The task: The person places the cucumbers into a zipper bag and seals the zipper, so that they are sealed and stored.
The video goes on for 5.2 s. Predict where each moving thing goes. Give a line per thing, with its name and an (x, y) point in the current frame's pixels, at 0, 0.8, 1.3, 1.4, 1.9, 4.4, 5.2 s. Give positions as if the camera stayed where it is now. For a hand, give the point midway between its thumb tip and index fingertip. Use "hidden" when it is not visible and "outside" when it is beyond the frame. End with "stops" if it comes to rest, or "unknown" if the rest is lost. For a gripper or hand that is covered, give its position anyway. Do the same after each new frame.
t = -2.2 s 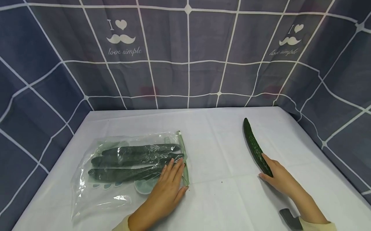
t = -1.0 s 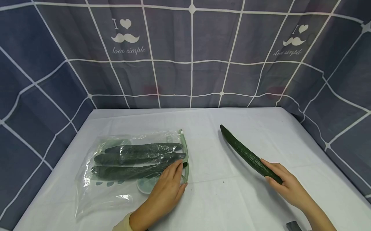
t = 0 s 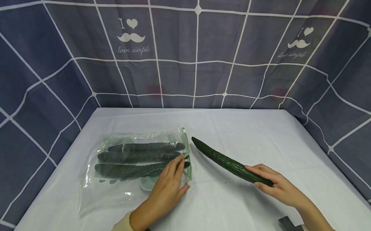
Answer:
green cucumber: (230, 165) (211, 167) (186, 166) (176, 166) (152, 168) (130, 192) (147, 193)
left hand: (186, 175) (186, 175) (185, 176) (184, 177) (184, 181) (197, 185) (196, 196)
right hand: (251, 178) (230, 176) (203, 171) (198, 170) (180, 172) (178, 196) (200, 155)

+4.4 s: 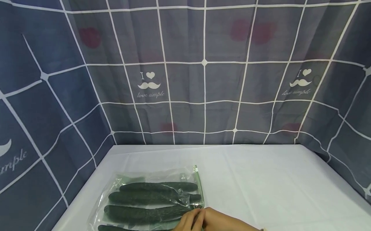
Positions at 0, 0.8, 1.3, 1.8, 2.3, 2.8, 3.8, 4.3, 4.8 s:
green cucumber: (139, 230) outside stops
left hand: (208, 224) outside (197, 166) (196, 160) (197, 163) stops
right hand: outside (211, 190) (203, 169) (200, 164) (200, 164) (200, 166) (197, 170) (198, 174) (198, 177)

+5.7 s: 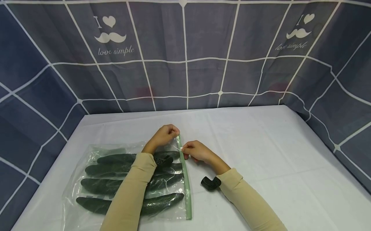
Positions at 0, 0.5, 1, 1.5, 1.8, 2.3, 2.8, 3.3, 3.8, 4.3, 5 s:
right hand: (181, 153) (180, 154) (182, 158) (182, 161) (183, 163) (183, 166) (184, 169) (184, 172) (185, 176) (186, 179) (187, 183)

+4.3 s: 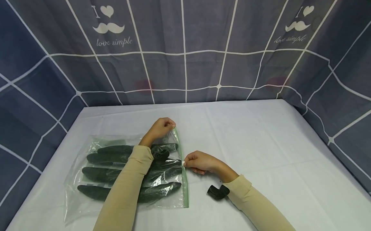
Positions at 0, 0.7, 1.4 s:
right hand: (183, 170) (184, 174) (188, 190)

